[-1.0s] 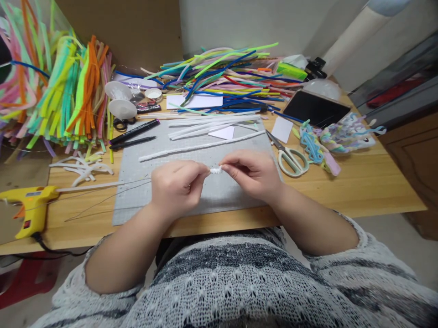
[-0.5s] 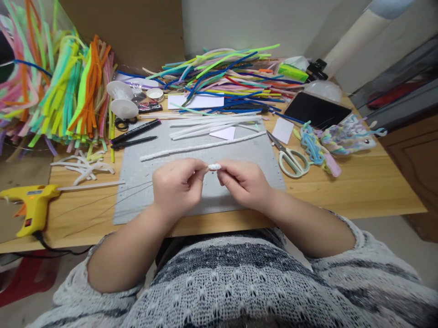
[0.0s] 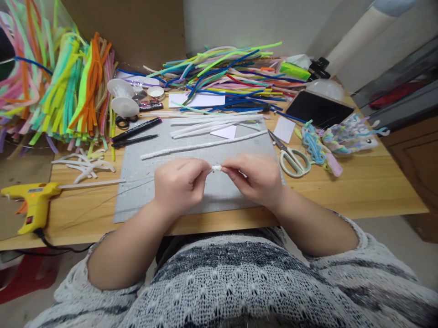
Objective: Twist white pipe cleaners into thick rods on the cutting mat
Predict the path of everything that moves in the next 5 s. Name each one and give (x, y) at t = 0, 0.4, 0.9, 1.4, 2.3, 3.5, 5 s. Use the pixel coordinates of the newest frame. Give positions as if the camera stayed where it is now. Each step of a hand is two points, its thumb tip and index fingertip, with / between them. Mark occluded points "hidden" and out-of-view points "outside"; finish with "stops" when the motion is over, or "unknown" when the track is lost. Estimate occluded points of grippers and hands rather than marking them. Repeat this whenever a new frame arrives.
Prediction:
wire stem wrapped with white pipe cleaner: (216, 169) (214, 165) (221, 173) (213, 161) (215, 164) (223, 185) (245, 206)
left hand: (206, 170)/(209, 173) (203, 168)/(206, 171) (207, 175)/(212, 178) (205, 162)/(199, 167) (200, 168)/(204, 170) (199, 193)/(205, 199) (223, 216)/(231, 223)
right hand: (224, 172)/(220, 171) (217, 174)/(210, 175) (219, 170)/(218, 174) (216, 174)/(210, 176) (217, 169)/(213, 170) (231, 216)/(223, 207) (239, 202)/(238, 200)

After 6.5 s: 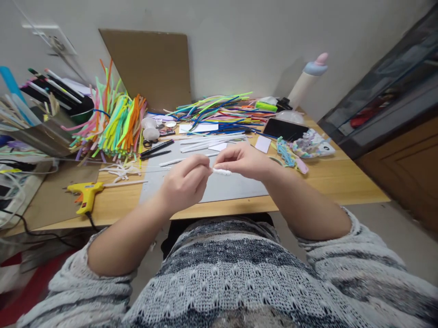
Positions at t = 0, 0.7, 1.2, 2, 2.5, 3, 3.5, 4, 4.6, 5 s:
wire stem wrapped with white pipe cleaner: (221, 171) (210, 163) (224, 178) (228, 178) (213, 170) (209, 166) (209, 161) (204, 160) (201, 157) (200, 158)
left hand: (206, 173)/(210, 178) (207, 170)/(209, 176) (207, 177)/(210, 181) (213, 180)/(221, 179) (209, 176)/(204, 180) (208, 171)/(205, 173) (211, 163)/(205, 167) (204, 166)/(202, 169) (202, 163)/(199, 168) (201, 164)/(199, 166)
right hand: (214, 171)/(215, 173) (216, 167)/(212, 172) (216, 175)/(219, 178) (210, 172)/(217, 177) (213, 161)/(218, 172) (209, 161)/(212, 166) (206, 156)/(211, 161) (226, 141)/(226, 143) (202, 144)/(201, 147) (206, 145)/(207, 150)

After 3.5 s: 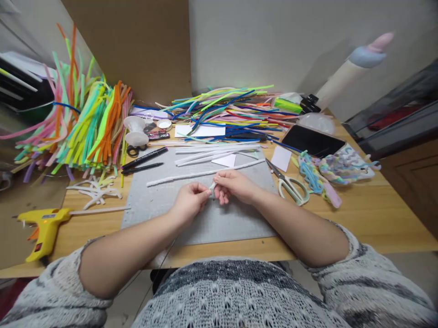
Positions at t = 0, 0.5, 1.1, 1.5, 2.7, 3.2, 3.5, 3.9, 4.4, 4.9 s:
wire stem wrapped with white pipe cleaner: (213, 187) (206, 184) (202, 182) (201, 183) (205, 187) (207, 189) (216, 205) (206, 185) (216, 200) (208, 197)
white pipe cleaner: hidden hidden (228, 150) (233, 164) (236, 174) (241, 171) (232, 161) (232, 176) (240, 166) (245, 175)
left hand: (216, 191)/(208, 194) (206, 193)/(203, 197) (204, 191)/(199, 196) (202, 193)/(199, 194) (206, 192)/(204, 197) (207, 196)/(201, 201) (211, 214)/(205, 216) (202, 197)/(196, 200) (207, 213)/(201, 214) (206, 205)/(201, 207)
right hand: (210, 180)/(215, 186) (237, 157)/(237, 159) (203, 156)/(202, 158) (212, 177)/(211, 179) (209, 186)/(210, 186) (214, 190)/(213, 190) (207, 197)/(210, 199) (213, 194)/(212, 194) (207, 196)/(206, 194) (212, 190)/(210, 193)

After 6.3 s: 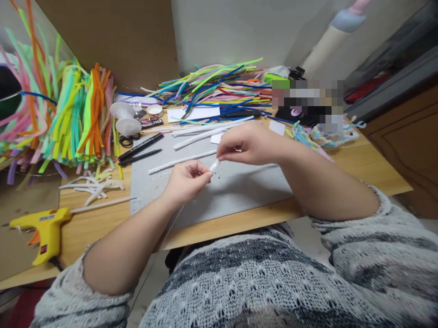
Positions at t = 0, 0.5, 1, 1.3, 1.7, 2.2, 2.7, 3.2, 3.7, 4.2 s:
wire stem wrapped with white pipe cleaner: (214, 166) (210, 160) (220, 168) (211, 157) (204, 151) (205, 152) (203, 150) (206, 152) (224, 171) (201, 147)
white pipe cleaner: (229, 150) (227, 163) (216, 151) (226, 155) (232, 163) (227, 164) (215, 159) (235, 163) (213, 168) (208, 156)
left hand: (215, 174)/(208, 178) (212, 167)/(204, 172) (218, 178)/(210, 182) (211, 169)/(203, 173) (207, 160)/(203, 165) (209, 160)/(206, 167) (206, 161)/(203, 169) (206, 164)/(204, 170) (216, 182)/(215, 191) (200, 160)/(201, 165)
right hand: (221, 160)/(220, 162) (222, 168)/(221, 168) (215, 160)/(215, 159) (213, 163)/(212, 166) (211, 167)/(210, 172) (211, 166)/(208, 171) (215, 163)/(209, 164) (212, 172)/(211, 173) (209, 164)/(215, 167) (205, 160)/(204, 164)

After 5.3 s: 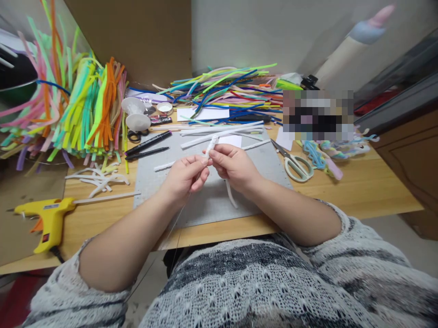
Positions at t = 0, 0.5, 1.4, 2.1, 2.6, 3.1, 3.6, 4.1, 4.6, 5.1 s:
wire stem wrapped with white pipe cleaner: (210, 148) (252, 157) (311, 215) (313, 213) (310, 226) (274, 204) (260, 196) (261, 196) (271, 202) (266, 209)
white pipe cleaner: (227, 182) (256, 171) (289, 203) (284, 208) (290, 210) (268, 210) (243, 205) (239, 200) (243, 197) (240, 193)
left hand: (212, 160)/(212, 165) (243, 176)/(238, 184) (287, 219)/(300, 220) (290, 224)/(304, 223) (283, 228)/(291, 229) (256, 208)/(258, 209) (242, 202)/(242, 204) (235, 203)/(249, 206) (245, 214)/(257, 219) (238, 214)/(249, 219)
right hand: (209, 151)/(206, 155) (255, 178)/(245, 173) (295, 206)/(281, 200) (287, 217)/(277, 218) (295, 216)/(283, 210) (281, 225)/(261, 211) (255, 226)/(240, 217) (244, 217)/(234, 213) (247, 204)/(236, 201) (245, 198)/(233, 195)

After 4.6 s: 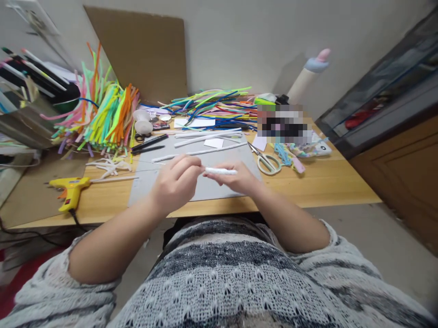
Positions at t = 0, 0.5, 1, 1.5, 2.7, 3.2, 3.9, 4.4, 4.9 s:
wire stem wrapped with white pipe cleaner: (220, 171) (218, 176) (212, 177) (211, 169) (205, 171) (203, 171) (201, 176) (208, 164) (209, 174)
white pipe cleaner: (207, 172) (204, 168) (203, 166) (197, 179) (204, 185) (202, 175) (201, 175) (208, 157) (209, 171)
left hand: (198, 173)/(204, 176) (195, 175)/(201, 178) (194, 177)/(198, 181) (189, 171)/(202, 169) (199, 172)/(203, 176) (201, 178)/(201, 174) (198, 170)/(194, 178) (192, 178)/(196, 172) (204, 185)/(205, 186)
right hand: (206, 174)/(204, 177) (204, 169)/(201, 171) (208, 163)/(203, 164) (198, 193)/(200, 194) (205, 177)/(200, 180) (205, 173)/(201, 178) (204, 186)/(198, 185) (208, 171)/(208, 179) (212, 173)/(207, 174)

